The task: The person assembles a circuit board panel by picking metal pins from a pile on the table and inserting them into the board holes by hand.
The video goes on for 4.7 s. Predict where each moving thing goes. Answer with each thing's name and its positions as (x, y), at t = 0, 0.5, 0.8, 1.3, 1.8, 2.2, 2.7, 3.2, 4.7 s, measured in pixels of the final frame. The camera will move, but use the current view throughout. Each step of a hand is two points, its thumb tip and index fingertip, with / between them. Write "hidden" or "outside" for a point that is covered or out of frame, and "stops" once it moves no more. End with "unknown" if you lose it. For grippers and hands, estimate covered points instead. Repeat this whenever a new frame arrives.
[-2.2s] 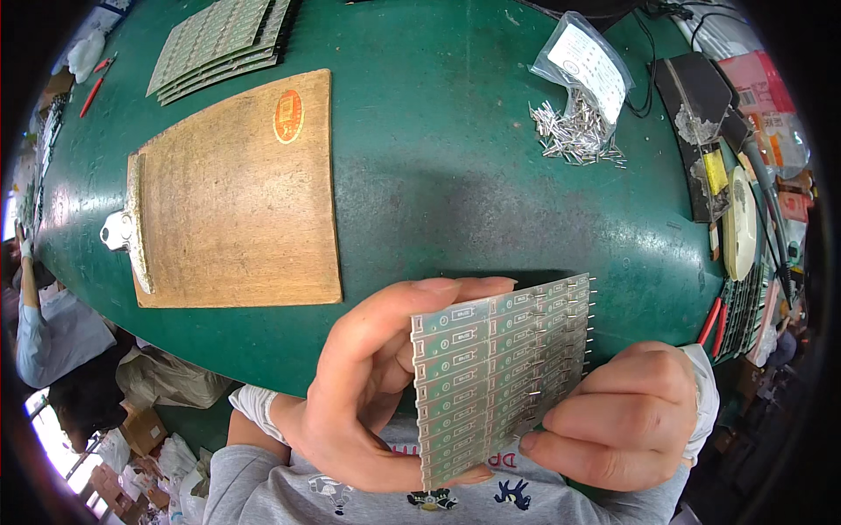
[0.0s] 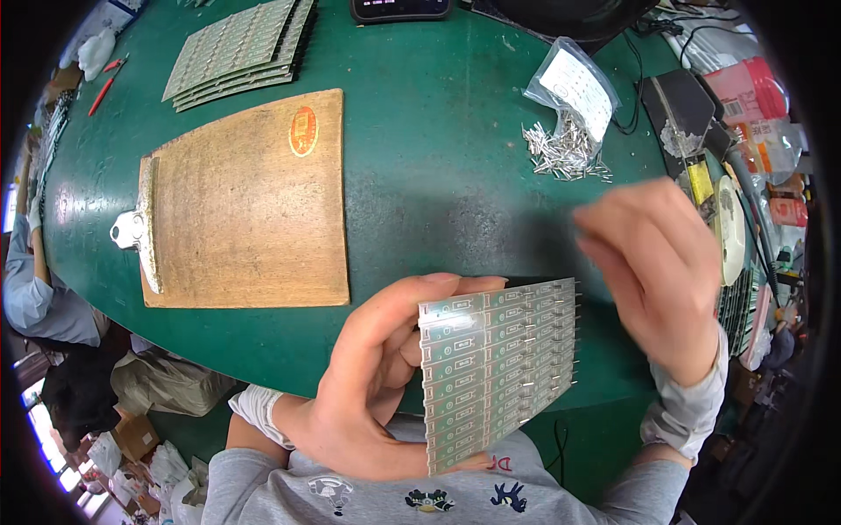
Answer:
green circuit board panel: (501, 367) (512, 368) (511, 370) (512, 366) (509, 385) stops
small metal pin: hidden hidden hidden hidden (536, 320) (518, 324) (518, 332) hidden hidden
left hand: (507, 474)/(427, 264) (483, 463)/(467, 267) (480, 468)/(465, 271) (485, 466)/(465, 266) (489, 464)/(496, 298) (487, 464)/(496, 303) (492, 462)/(498, 304) (488, 462)/(491, 298) (486, 467)/(503, 303)
right hand: (595, 273)/(593, 258) (595, 197)/(592, 184) (596, 197)/(587, 168) (604, 193)/(599, 176) (540, 336)/(557, 311) (525, 337)/(537, 311) (524, 342)/(537, 321) (522, 339)/(519, 330) (521, 365)/(540, 343)

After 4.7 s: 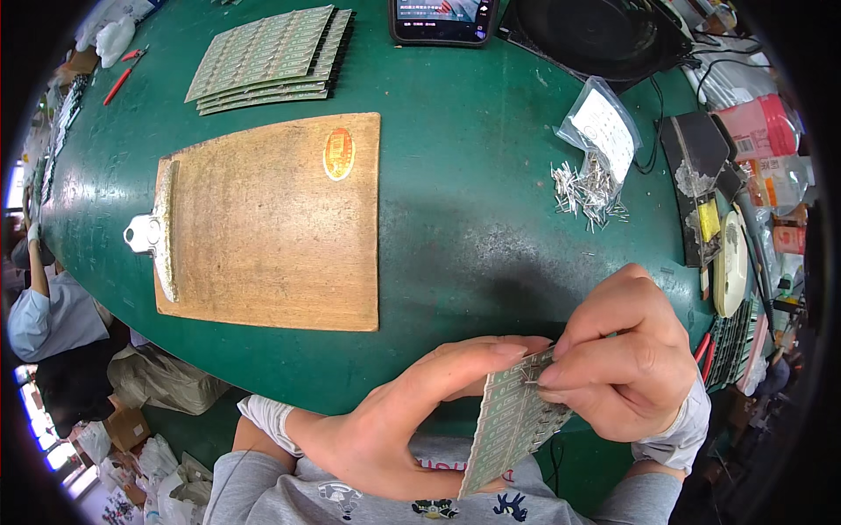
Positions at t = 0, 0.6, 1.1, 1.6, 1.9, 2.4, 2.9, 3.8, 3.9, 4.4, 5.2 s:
small metal pin: hidden (586, 213) (544, 386) (530, 382) (528, 385) hidden hidden hidden hidden hidden hidden
right hand: (530, 392)/(550, 374) (591, 220)/(600, 210) (539, 399)/(558, 381) (529, 393)/(543, 372) (529, 394)/(544, 375) (535, 391)/(540, 390) (602, 282)/(600, 256) (595, 322)/(603, 307) (591, 333)/(604, 317) (609, 226)/(610, 213) (598, 271)/(599, 249)

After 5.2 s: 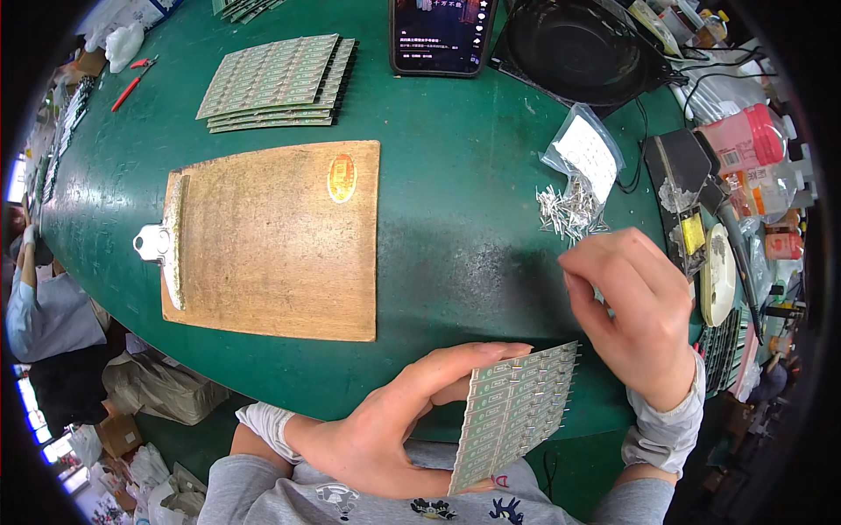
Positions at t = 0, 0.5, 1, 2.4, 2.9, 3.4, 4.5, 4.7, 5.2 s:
green circuit board panel: (516, 412) (501, 419) (501, 422) (516, 411) (506, 413) (499, 420) (514, 407) stops
right hand: (582, 286)/(581, 266) (522, 398)/(526, 379) (523, 403)/(526, 388) (599, 281)/(588, 260) (544, 410)/(538, 392) (526, 411)/(521, 398) (614, 275)/(613, 249) (611, 266)/(609, 243) (576, 377)/(573, 340)

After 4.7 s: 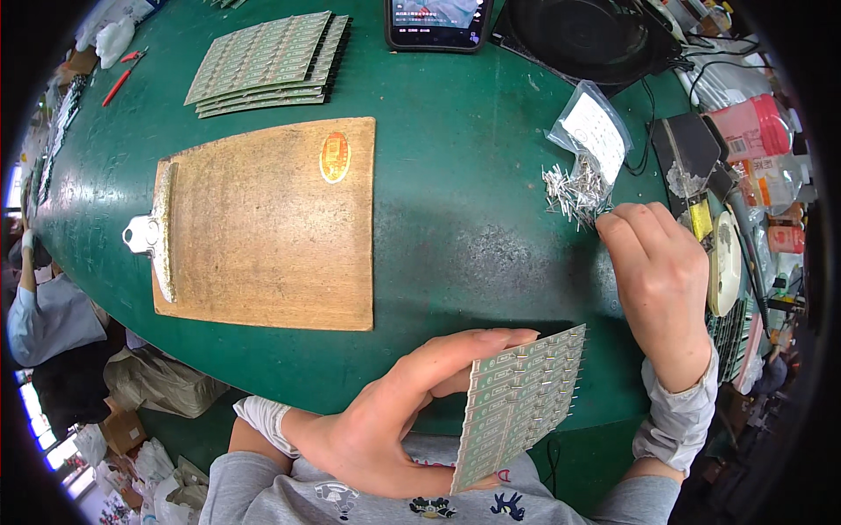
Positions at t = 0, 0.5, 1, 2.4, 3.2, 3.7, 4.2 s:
right hand: (617, 249)/(615, 225) (584, 366)/(582, 327) (535, 413)/(520, 403) (570, 263)/(561, 239) (601, 274)/(600, 244) unknown

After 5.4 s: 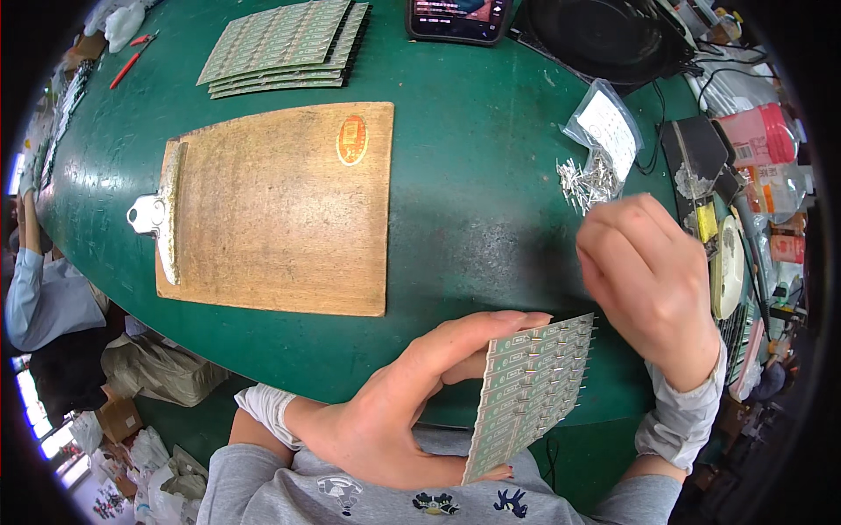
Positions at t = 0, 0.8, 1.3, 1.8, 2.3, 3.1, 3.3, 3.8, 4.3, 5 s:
right hand: (600, 262)/(591, 236) (542, 420)/(532, 418) (543, 416)/(530, 416) (542, 415)/(528, 412) (539, 424)/(518, 432) (586, 214)/(585, 197) (590, 216)/(592, 209) (592, 242)/(590, 213) (607, 241)/(602, 214) (541, 415)/(542, 407)

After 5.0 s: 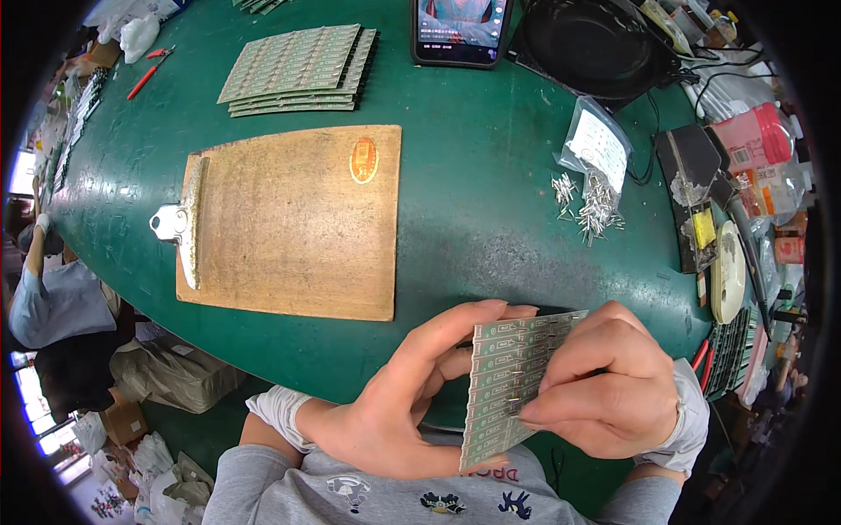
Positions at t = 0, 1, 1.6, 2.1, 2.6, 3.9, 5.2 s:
small metal pin: hidden hidden hidden hidden hidden (597, 243) (498, 438)
right hand: (537, 415)/(537, 405) (540, 427)/(522, 415) (537, 431)/(505, 433) (599, 257)/(591, 214) (600, 245)/(596, 220) (601, 269)/(611, 252) (526, 434)/(515, 423)

